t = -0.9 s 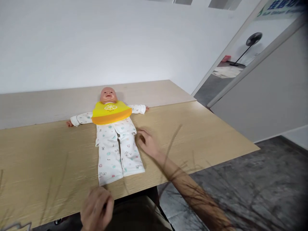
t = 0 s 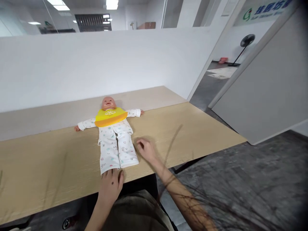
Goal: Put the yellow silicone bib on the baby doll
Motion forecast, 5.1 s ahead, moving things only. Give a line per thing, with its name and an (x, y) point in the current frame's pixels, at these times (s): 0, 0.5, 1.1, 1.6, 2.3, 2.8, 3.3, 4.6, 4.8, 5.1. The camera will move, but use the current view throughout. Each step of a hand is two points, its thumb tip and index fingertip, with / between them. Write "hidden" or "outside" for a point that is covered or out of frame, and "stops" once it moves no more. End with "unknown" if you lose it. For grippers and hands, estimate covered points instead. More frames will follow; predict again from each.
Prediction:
right hand: (139, 144)/(136, 145) (139, 145)/(135, 145) (126, 178)/(122, 168) (122, 176)/(119, 164) (125, 173)/(122, 161) (125, 174)/(120, 164) (125, 175)/(121, 166) stops

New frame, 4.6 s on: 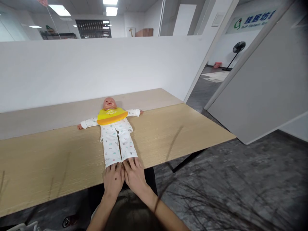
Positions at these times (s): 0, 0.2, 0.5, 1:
left hand: (119, 167)/(120, 162) (118, 168)/(120, 161) (119, 169)/(122, 162) (113, 174)/(120, 169)
right hand: (126, 168)/(123, 161) (126, 168)/(122, 160) (127, 169)/(124, 160) (136, 167)/(130, 166)

